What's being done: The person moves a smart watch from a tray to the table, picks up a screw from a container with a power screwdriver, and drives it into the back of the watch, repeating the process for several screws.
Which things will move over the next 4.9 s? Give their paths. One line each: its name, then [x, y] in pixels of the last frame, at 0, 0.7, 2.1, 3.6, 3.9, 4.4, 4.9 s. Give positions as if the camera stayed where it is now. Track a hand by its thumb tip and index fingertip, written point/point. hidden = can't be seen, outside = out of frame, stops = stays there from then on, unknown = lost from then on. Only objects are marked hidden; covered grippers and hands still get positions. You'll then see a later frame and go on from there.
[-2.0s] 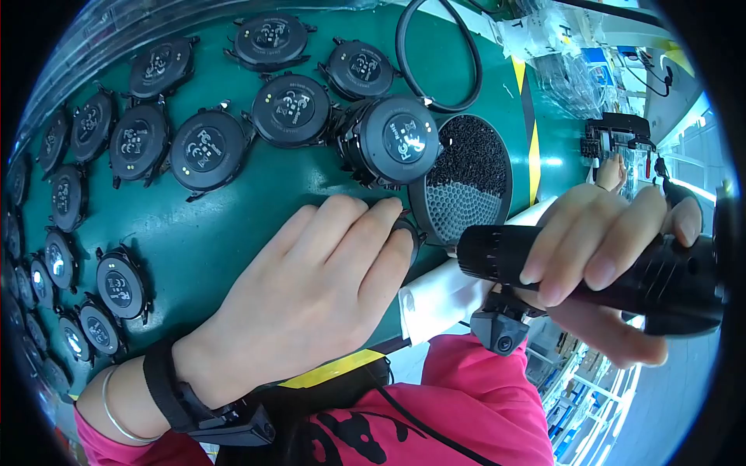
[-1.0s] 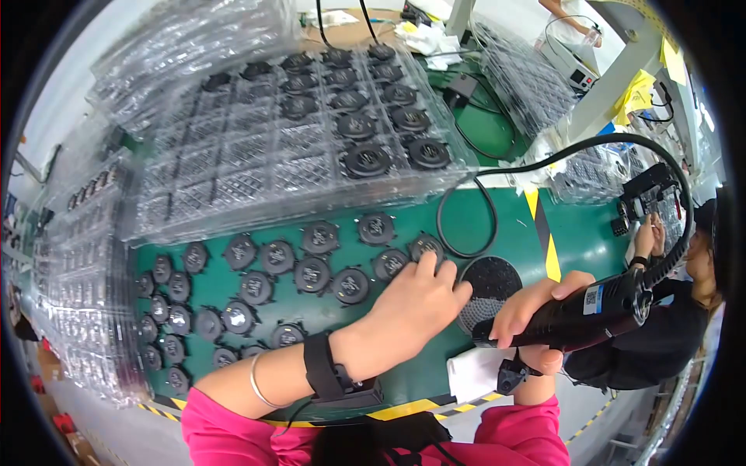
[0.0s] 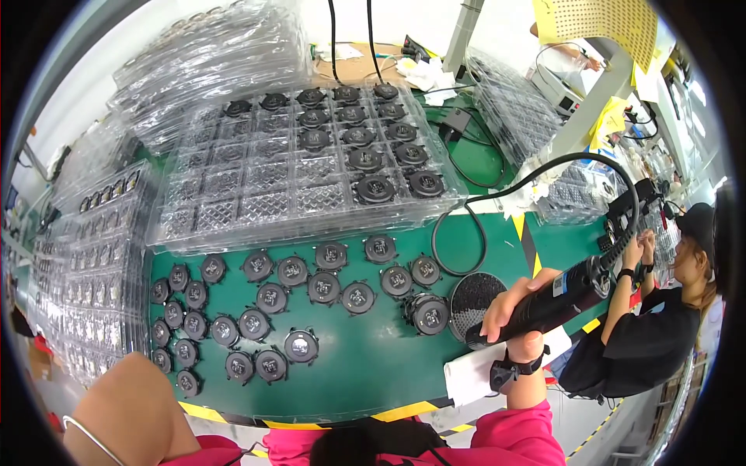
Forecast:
stack of black smart watches: [429, 315] [429, 315] [270, 189] [272, 104] stops
black smart watch: [425, 269] [425, 269] [425, 269] [425, 269] [425, 269] [415, 305] [414, 306]
left hand: [331, 309]/[269, 153] [426, 313]/[396, 177] [284, 214]/[283, 177] [284, 119]/[284, 88] [390, 308]/[411, 268] [392, 373]/[416, 326] [465, 377]/[463, 333]
right hand: [533, 341]/[533, 279] [522, 346]/[524, 285] [527, 342]/[526, 282] [526, 344]/[527, 289] [526, 347]/[525, 275] [527, 351]/[506, 266] [558, 354]/[517, 284]

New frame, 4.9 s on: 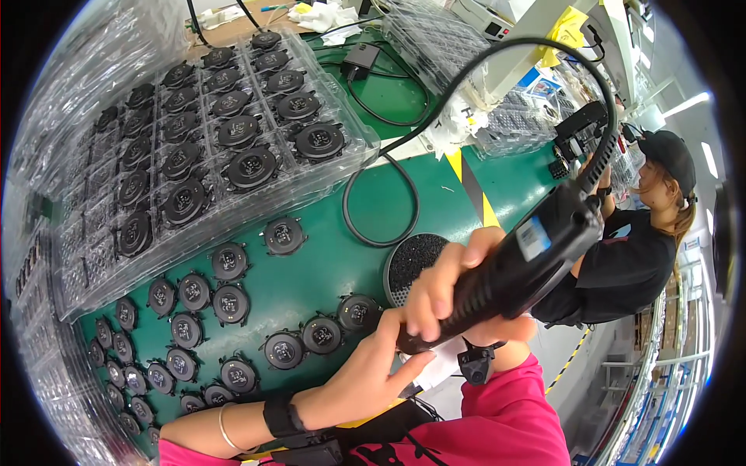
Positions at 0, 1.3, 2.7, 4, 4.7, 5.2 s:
black power screwdriver: [504, 277] [388, 246] [399, 228] [409, 230] [445, 251] [541, 258]
round gray screw dish: [417, 271] [440, 274] hidden [445, 271] [411, 262] [411, 262]
left hand: [431, 361]/[416, 309] [406, 327]/[398, 301] [412, 333]/[403, 304] [412, 334]/[402, 305] [424, 340]/[407, 295] [431, 352]/[425, 301]
right hand: [543, 337]/[473, 259] [419, 315]/[458, 226] unknown

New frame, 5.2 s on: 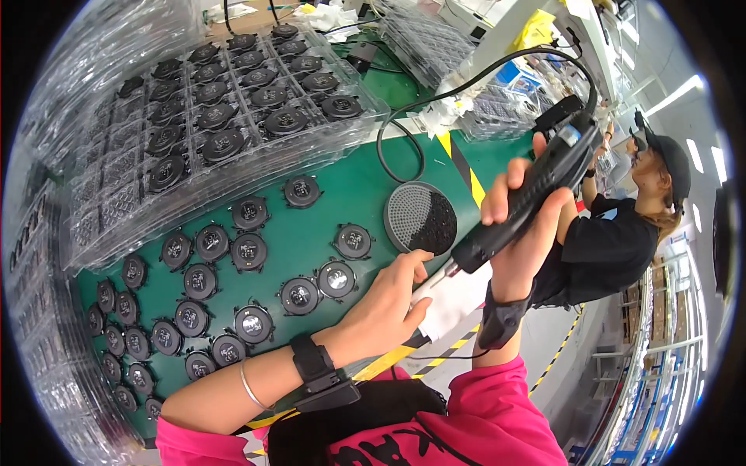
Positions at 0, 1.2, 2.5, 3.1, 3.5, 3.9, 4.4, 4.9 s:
black power screwdriver: [522, 200] [468, 181] [462, 197] [460, 211] [459, 220] [453, 221] [459, 226] [449, 217]
black smart watch: [353, 241] [353, 241] [372, 261] [377, 262] [377, 262] [378, 265] [381, 266] [386, 266]
left hand: [432, 304]/[424, 256] [372, 304]/[388, 281] [364, 296]/[376, 275] [369, 298]/[384, 277] [368, 295]/[382, 277] [371, 299]/[383, 279] stops
right hand: [578, 201]/[533, 135] [516, 227]/[467, 142] [513, 268]/[480, 145] unknown

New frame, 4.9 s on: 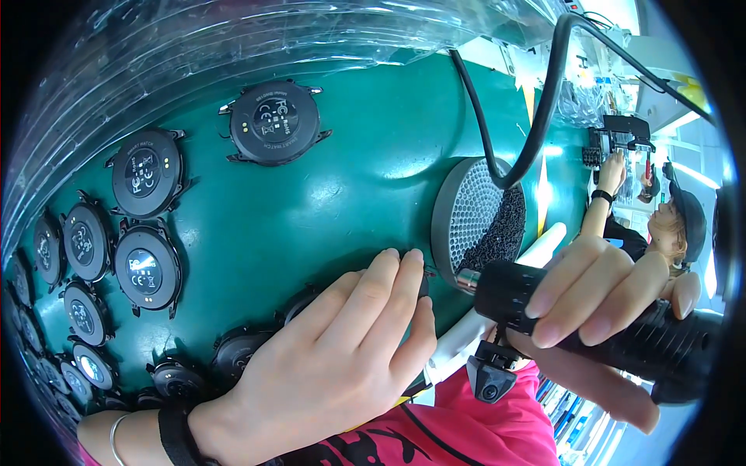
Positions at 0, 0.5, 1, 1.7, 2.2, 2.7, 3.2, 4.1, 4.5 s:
black power screwdriver: [594, 320] [621, 293] [637, 260] [631, 244] [629, 242] [639, 260] [633, 262] [605, 309] [597, 312]
black smart watch: [417, 285] [405, 357] stops
black smart watch: hidden hidden [406, 275] [406, 275] [406, 275] [406, 275] [406, 275] [424, 284] [421, 287]
black smart watch: [147, 268] [147, 268] [223, 281] [321, 290] stops
black smart watch: [147, 172] [147, 172] [244, 169] [364, 181] stops
black smart watch: [274, 122] [274, 122] [305, 118] [382, 105] stops
black smart watch: [20, 279] [20, 279] [20, 279] [20, 279] [136, 179] [162, 161] stops
black smart watch: hidden hidden hidden hidden [79, 213] [98, 204] stops
black smart watch: hidden hidden hidden [41, 323] [62, 291] [81, 280] stops
left hand: [380, 337]/[410, 306] [356, 382]/[348, 262] [270, 331]/[225, 183] [95, 380]/[41, 295] [185, 387]/[119, 257] [409, 348]/[433, 318] [391, 362]/[408, 337] [385, 322]/[416, 300] [379, 326]/[409, 299]
right hand: [609, 460]/[685, 285] [651, 399]/[686, 250] [672, 334]/[668, 212] [681, 297]/[667, 188] [674, 287]/[660, 184] [680, 314]/[671, 205] [679, 326]/[669, 209] [638, 427]/[694, 271] [618, 436]/[688, 286]

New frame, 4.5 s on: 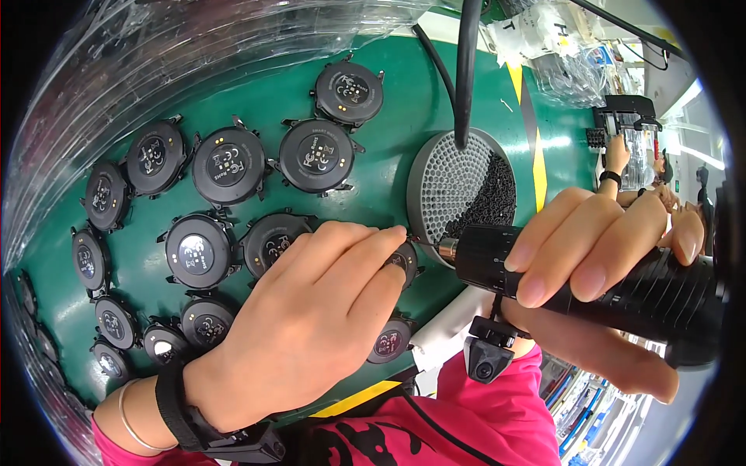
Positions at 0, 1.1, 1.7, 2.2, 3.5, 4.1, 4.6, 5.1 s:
black power screwdriver: [589, 283] [607, 287] [639, 300] [607, 300] [598, 273] [588, 288] [591, 279] [611, 243]
black smart watch: [396, 262] [401, 256] [400, 259] [407, 258] [409, 258] [407, 257] [408, 256] [382, 254]
left hand: [364, 307]/[389, 277] [371, 304]/[395, 271] [377, 311]/[398, 271] [379, 311]/[408, 265] [381, 310]/[406, 267] [380, 309]/[407, 267] [380, 310]/[408, 267] [377, 315]/[412, 264]
right hand: [621, 437]/[695, 241] [623, 437]/[682, 235] [617, 434]/[689, 248] [608, 455]/[694, 262] unknown

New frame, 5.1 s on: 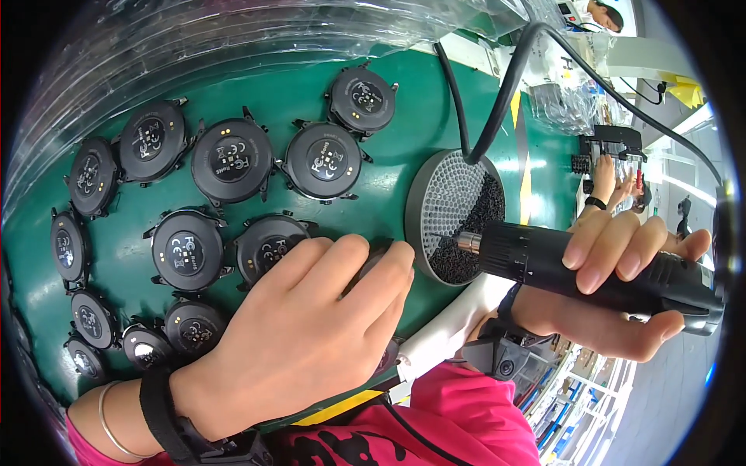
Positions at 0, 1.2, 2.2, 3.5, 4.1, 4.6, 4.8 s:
black power screwdriver: [594, 268] [582, 297] [578, 301] [591, 269] [600, 292] [584, 296] [576, 305]
black smart watch: [373, 266] [381, 263] hidden hidden [407, 268] stops
right hand: [666, 356]/[702, 221] [652, 393]/[702, 247] [634, 410]/[703, 258] [668, 350]/[696, 217] [667, 369]/[701, 243] [640, 399]/[700, 252] [642, 415]/[705, 260]

